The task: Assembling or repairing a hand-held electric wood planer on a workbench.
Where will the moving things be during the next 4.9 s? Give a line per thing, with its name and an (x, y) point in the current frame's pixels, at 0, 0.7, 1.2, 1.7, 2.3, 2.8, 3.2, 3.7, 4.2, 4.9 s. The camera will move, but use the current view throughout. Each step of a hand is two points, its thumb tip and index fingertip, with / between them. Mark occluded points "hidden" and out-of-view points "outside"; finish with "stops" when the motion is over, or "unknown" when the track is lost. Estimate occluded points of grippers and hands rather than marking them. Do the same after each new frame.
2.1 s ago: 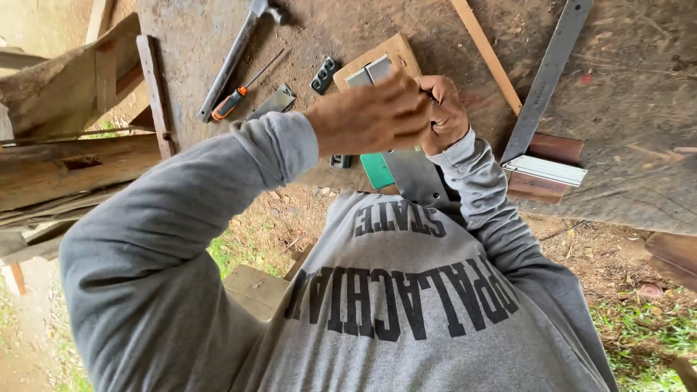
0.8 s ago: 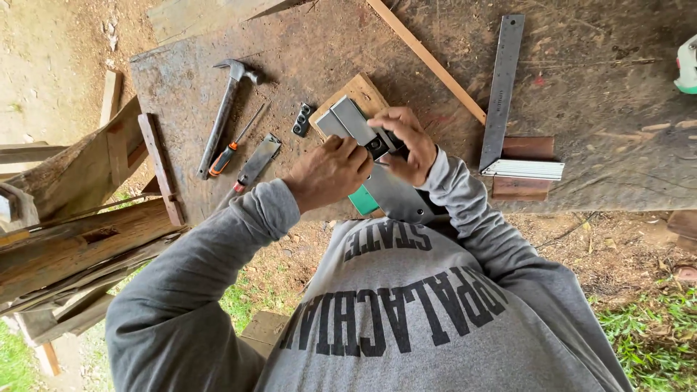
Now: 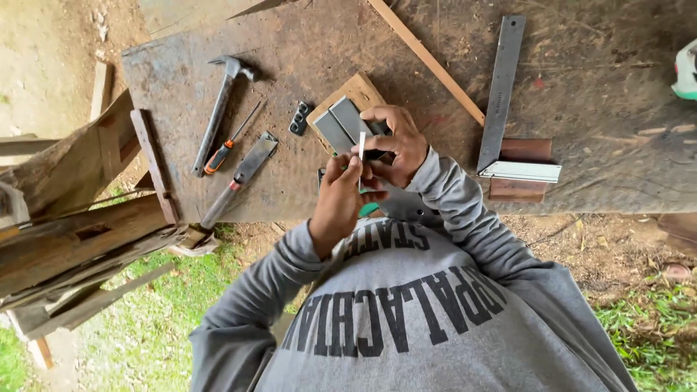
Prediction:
silver T-handle socket wrench: (362, 155) (364, 131) (352, 170) hidden hidden hidden (359, 152) (345, 144) (346, 166) (346, 173)
left hand: (369, 171)/(369, 163) (363, 147)/(357, 135) (351, 125)/(342, 130) (356, 169)/(369, 152) (341, 169)/(348, 163) (352, 170)/(351, 166) (358, 158)/(351, 160) (340, 163)/(350, 143) (344, 152)/(327, 150) (348, 155)/(328, 165)
right hand: (365, 159)/(360, 143) (362, 159)/(365, 144) (363, 163)/(363, 149) (369, 154)/(360, 141) (387, 128)/(375, 116) (359, 193)/(377, 108) (365, 141)/(378, 102) (355, 157)/(361, 142) (351, 165)/(351, 151) (351, 162)/(350, 150)

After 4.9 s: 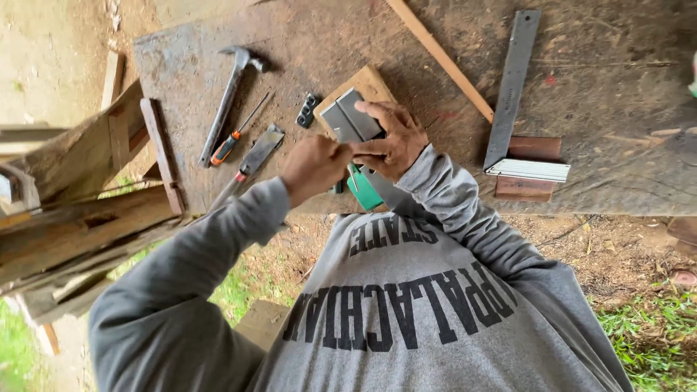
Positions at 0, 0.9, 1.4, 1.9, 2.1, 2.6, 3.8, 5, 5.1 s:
silver T-handle socket wrench: (351, 172) (364, 144) (379, 162) (361, 147) (375, 134) (371, 171) hidden (386, 156) (387, 156)
left hand: (353, 154)/(333, 164) (356, 156)/(344, 159) (357, 161)/(358, 150) (354, 154)/(356, 118) (349, 148)/(385, 139) (350, 148)/(372, 140) (368, 153)/(369, 140) stops
right hand: (356, 161)/(355, 149) (392, 135)/(382, 118) (395, 134)/(384, 113) (361, 154)/(369, 142) (374, 146)/(370, 146) (367, 148)/(371, 137) (400, 125)/(392, 110) (401, 127)/(393, 120) (397, 133)/(390, 124)

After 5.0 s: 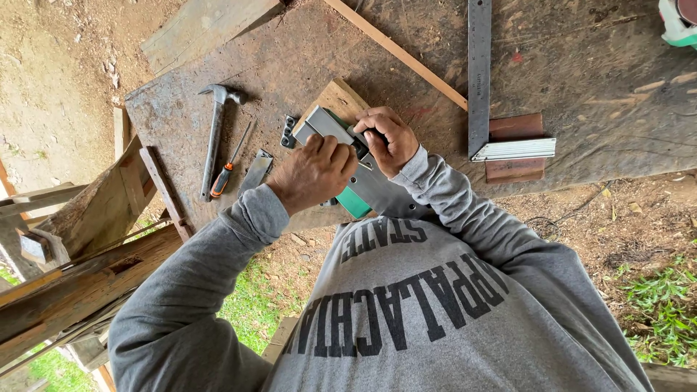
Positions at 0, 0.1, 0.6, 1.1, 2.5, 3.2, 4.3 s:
silver T-handle socket wrench: (360, 162) (362, 162) (345, 141) hidden (348, 164) (328, 168) (321, 172)
left hand: (341, 163)/(342, 150) (344, 162)/(342, 151) (350, 158)/(322, 164) (347, 165)/(366, 146) (321, 178)/(323, 166) (324, 177)/(328, 152) (321, 187)/(317, 183)
right hand: (371, 132)/(361, 126) (367, 138)/(357, 131) (340, 163)/(350, 144) (352, 145)/(358, 140) (353, 166)/(360, 143) (339, 172)/(335, 158) (353, 166)/(361, 152)

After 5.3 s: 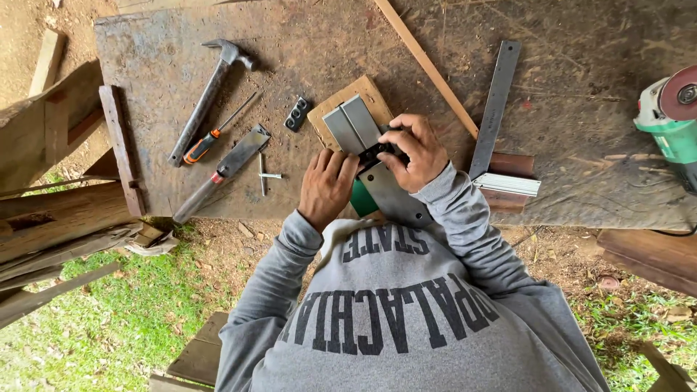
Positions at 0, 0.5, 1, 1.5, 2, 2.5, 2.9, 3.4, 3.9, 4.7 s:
left hand: (354, 170)/(355, 159) (354, 175)/(362, 160) (365, 170)/(354, 158) (364, 165)/(358, 157) (359, 169)/(361, 158) (373, 163)/(373, 155) (378, 164)/(378, 148) (376, 162)/(371, 153) (370, 172)/(369, 154) (362, 175)/(366, 158)

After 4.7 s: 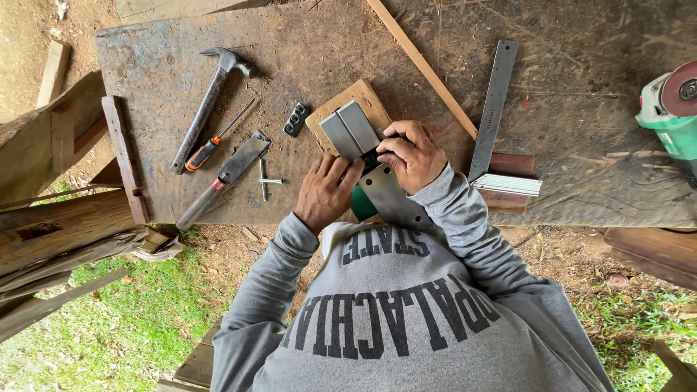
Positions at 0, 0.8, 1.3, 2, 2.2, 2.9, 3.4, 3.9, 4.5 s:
left hand: (357, 179)/(359, 163) (359, 176)/(357, 160) (361, 172)/(357, 161) (371, 167)/(360, 161) (369, 168)/(368, 155) (373, 165)/(365, 156) (366, 174)/(360, 165) stops

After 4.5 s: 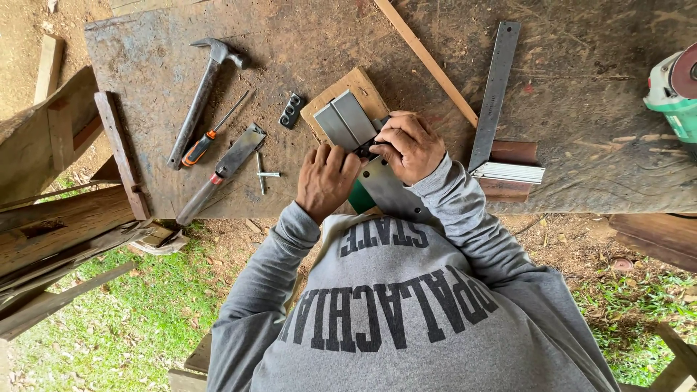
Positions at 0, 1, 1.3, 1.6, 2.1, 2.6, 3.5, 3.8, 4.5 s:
black three-bolt blade clamp plate: (366, 150) (370, 147) (370, 148) (369, 148) (363, 154) (317, 133) (254, 80) stops
left hand: (365, 164)/(349, 163) (366, 160)/(363, 147) (363, 168)/(364, 148) (365, 162)/(361, 144) (358, 167)/(351, 154) (313, 146)/(305, 139) (254, 95)/(244, 90) (251, 101)/(239, 97) (336, 167)/(333, 156)
right hand: (370, 148)/(380, 136) (372, 148)/(380, 138) (372, 148)/(380, 138) (371, 149)/(379, 138) (368, 149)/(380, 137) (323, 128)/(335, 110) (375, 138)/(382, 116) (373, 130)/(374, 111) (374, 130)/(370, 110)

